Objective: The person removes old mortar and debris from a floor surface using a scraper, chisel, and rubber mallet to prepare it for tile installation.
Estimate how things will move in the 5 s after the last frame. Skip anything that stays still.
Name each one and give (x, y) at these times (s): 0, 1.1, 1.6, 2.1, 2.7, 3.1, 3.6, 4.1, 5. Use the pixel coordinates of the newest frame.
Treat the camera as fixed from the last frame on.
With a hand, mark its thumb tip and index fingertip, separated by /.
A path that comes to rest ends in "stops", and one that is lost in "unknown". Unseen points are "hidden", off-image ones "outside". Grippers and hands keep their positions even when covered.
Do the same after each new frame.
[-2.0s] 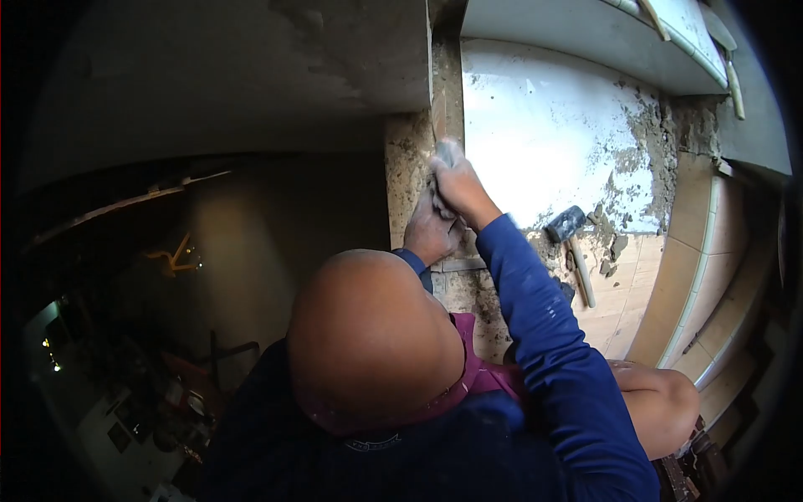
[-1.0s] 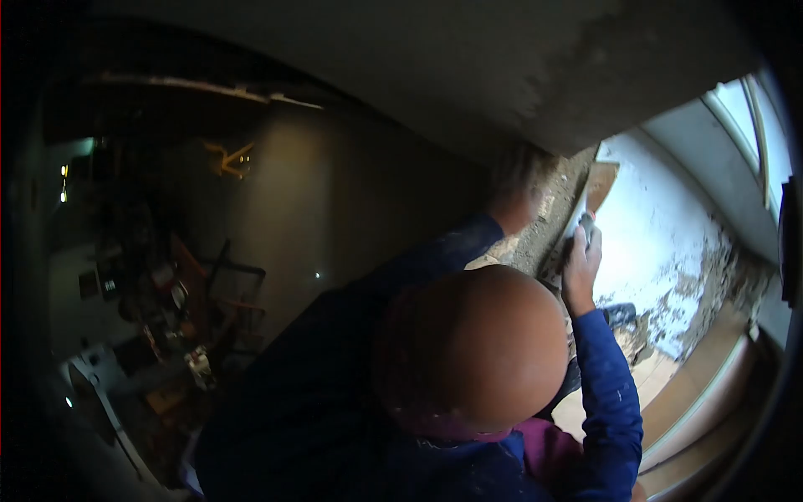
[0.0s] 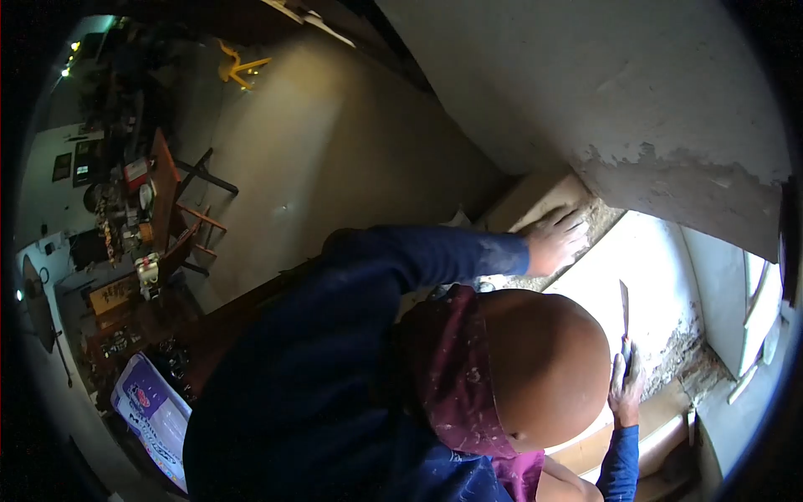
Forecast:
rusty scraper with gray and red handle: (626, 338) (615, 322) (624, 334) (617, 332) (623, 326) (643, 331) (635, 325) (592, 333) (571, 230)
left hand: (574, 259)/(588, 234) (522, 306)/(527, 295) (565, 289)/(577, 259) (512, 317)/(526, 297) (531, 341)/(558, 320) (630, 272)/(649, 236) (544, 354)/(563, 337) (571, 343)/(597, 315) (573, 247)/(576, 255)
right hand: (621, 359)/(631, 342) (615, 346)/(622, 329) (620, 357)/(628, 339) (615, 355)/(623, 338) (620, 350)/(629, 333) (635, 354)/(645, 338) (629, 348)/(638, 332) (597, 358)/(607, 339) (567, 381)/(575, 378)

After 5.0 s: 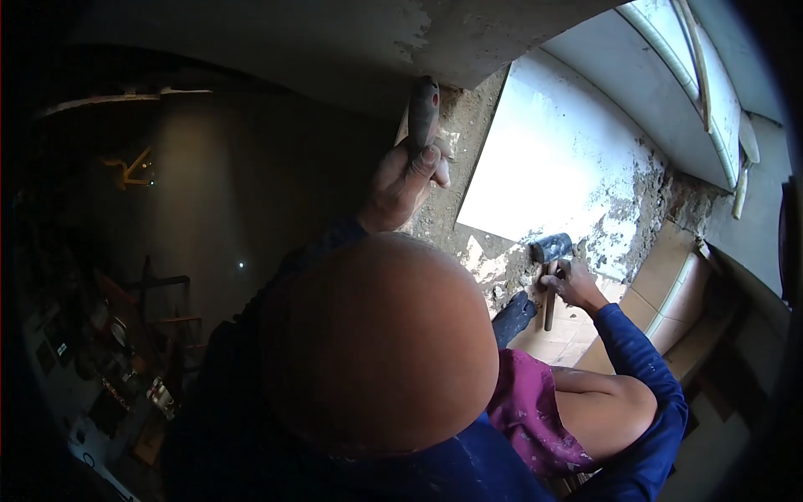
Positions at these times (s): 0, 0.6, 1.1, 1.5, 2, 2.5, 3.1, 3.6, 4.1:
rusty scraper with gray and red handle: (420, 136) (519, 147) (525, 122) (511, 107) (520, 110) (516, 106) (518, 107) (520, 105) (512, 95)
black rubber mallet with wooden handle: (551, 270) (608, 191) (589, 155) (575, 123) (577, 123) (581, 112) (572, 106) (568, 106) (582, 102)
left hand: (430, 151)/(446, 157) (518, 156)/(531, 151) (529, 134)/(539, 127) (560, 145)/(570, 127) (575, 149)/(583, 136) (579, 134)/(573, 125) (576, 133)/(579, 120) (571, 132)/(574, 117) (573, 125)/(586, 108)
right hand: (546, 282)/(554, 275) (596, 198)/(596, 199) (576, 157)/(576, 146) (564, 131)/(562, 126) (571, 134)/(572, 131) (572, 115)/(572, 111) (569, 111)/(571, 117) (565, 108)/(567, 115) (567, 100)/(565, 102)

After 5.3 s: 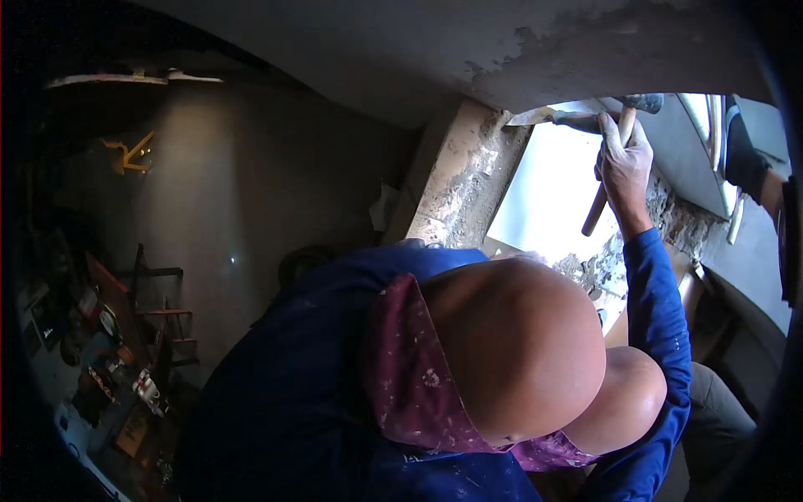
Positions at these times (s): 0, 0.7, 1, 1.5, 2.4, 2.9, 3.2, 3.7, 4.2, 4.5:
rusty scraper with gray and red handle: (555, 117) (553, 123) (572, 122) (602, 107) (571, 132) (567, 130) (564, 129) (564, 128) (582, 121) (579, 109)
black rubber mallet with wooden handle: (624, 132) (620, 140) (629, 140) (669, 176) (669, 221) (636, 195) (628, 193) (663, 225) (648, 201) (686, 231)
left hand: (544, 262)/(557, 242) (585, 155)/(593, 123) (600, 143)/(603, 124) (615, 134)/(618, 111) (596, 149)/(606, 139) (593, 147)/(600, 140) (593, 146)/(600, 138) (589, 146)/(596, 138) (607, 141)/(617, 136) (605, 129)/(614, 122)
right hand: (604, 115)/(600, 121) (604, 130)/(600, 135) (621, 138)/(613, 136) (664, 188)/(662, 161) (652, 223)/(654, 199) (631, 217)/(625, 201) (630, 211)/(619, 207) (640, 216)/(627, 216) (640, 210)/(628, 210) (668, 228)/(663, 214)

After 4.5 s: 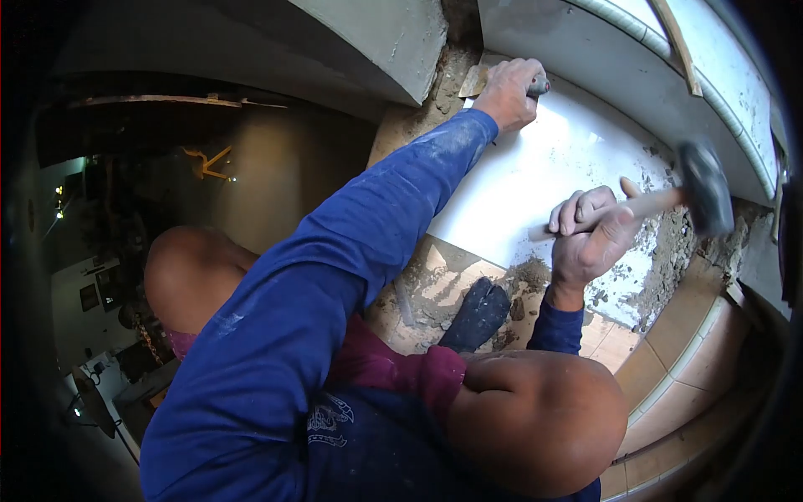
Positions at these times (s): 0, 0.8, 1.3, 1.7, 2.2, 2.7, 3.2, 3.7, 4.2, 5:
rusty scraper with gray and red handle: (502, 83) (497, 84) (497, 67) (507, 78) (531, 177) stops
black rubber mallet with wooden handle: (656, 202) (569, 135) (562, 114) (589, 142) (624, 210) stops
left hand: (528, 94)/(538, 83) (522, 96)/(531, 88) (528, 84)/(539, 73) (539, 103)/(549, 95) (542, 201)/(559, 196) (472, 99)/(464, 76) (478, 124)/(456, 96) (438, 145)/(420, 118) (437, 145)/(430, 125) (432, 184)/(431, 156)
right hand: (607, 195)/(601, 176) (558, 157)/(548, 167) (564, 141)/(552, 155) (571, 164)/(564, 173) (613, 230)/(624, 228) (615, 229)/(627, 228) (512, 111)/(515, 94) (439, 96)/(449, 91) (435, 132)/(441, 120) (437, 162)/(442, 151)

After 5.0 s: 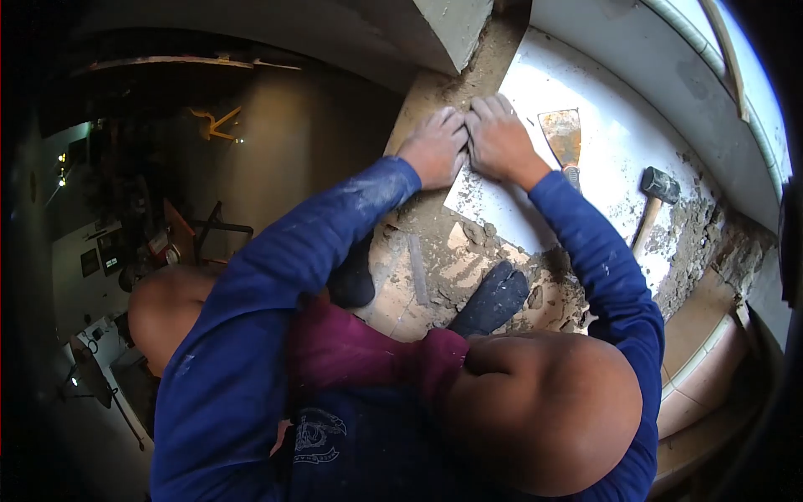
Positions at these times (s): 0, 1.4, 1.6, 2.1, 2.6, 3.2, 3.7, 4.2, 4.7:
rusty scraper with gray and red handle: (568, 164) (568, 164) (568, 164) (579, 176) (533, 85) (502, 44) (498, 36) (499, 33) (511, 46)
black rubber mallet with wooden handle: (651, 210) (651, 210) (651, 210) (651, 210) (651, 210) (636, 212) (524, 140) (500, 195) (547, 164)
left hand: (463, 158)/(465, 128) (458, 219)/(460, 178) (450, 234)/(455, 203) (527, 237)/(544, 202) (542, 90)/(546, 105) (502, 35)/(517, 47) (506, 18)/(504, 21) (508, 17)/(503, 16) (515, 31)/(523, 54)
right hand: (472, 135)/(477, 124) (470, 233)/(474, 195) (462, 291)/(465, 261) (578, 201)/(591, 177) (616, 211)/(640, 200) (620, 229)/(623, 217) (533, 167)/(546, 164) (527, 156)/(546, 154) (545, 186)/(551, 184)

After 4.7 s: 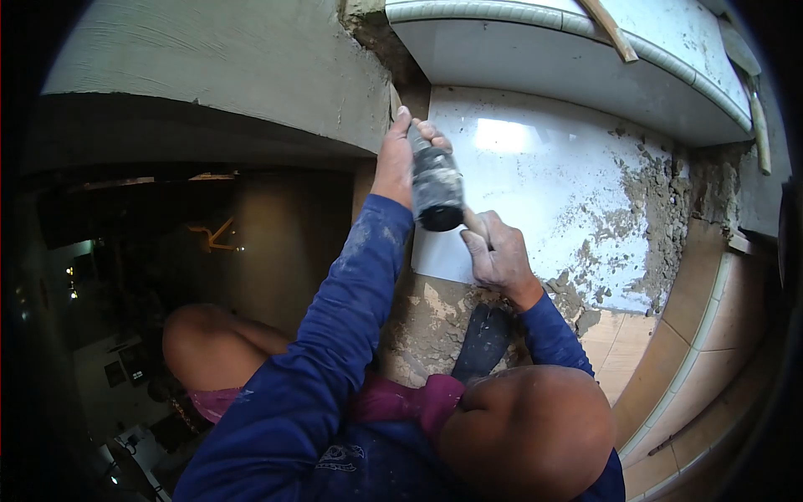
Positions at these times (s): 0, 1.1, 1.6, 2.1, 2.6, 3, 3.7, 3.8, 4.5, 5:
rusty scraper with gray and red handle: (405, 120) (414, 108) (389, 91) (386, 104) (397, 97) (387, 100) (389, 94) (385, 103) (382, 104) (416, 123)
black rubber mallet with wooden handle: (462, 211) (494, 189) (421, 159) (389, 239) (421, 185) (397, 200) (406, 158) (376, 188) (373, 223) (415, 168)
left hand: (403, 107)/(413, 125) (410, 96)/(419, 103) (379, 82)/(377, 92) (383, 87)/(380, 94) (389, 96)/(385, 106) (381, 84)/(376, 85) (379, 89)/(375, 89) (381, 90)/(377, 90) (371, 89)/(370, 90) (416, 110)/(411, 118)
right hand: (464, 231)/(473, 226) (483, 205)/(485, 209) (440, 201)/(453, 193) (418, 206)/(441, 196) (433, 215)/(453, 212) (426, 198)/(444, 187) (423, 200)/(443, 193) (411, 226)/(430, 211) (415, 197)/(436, 190) (433, 198)/(455, 198)

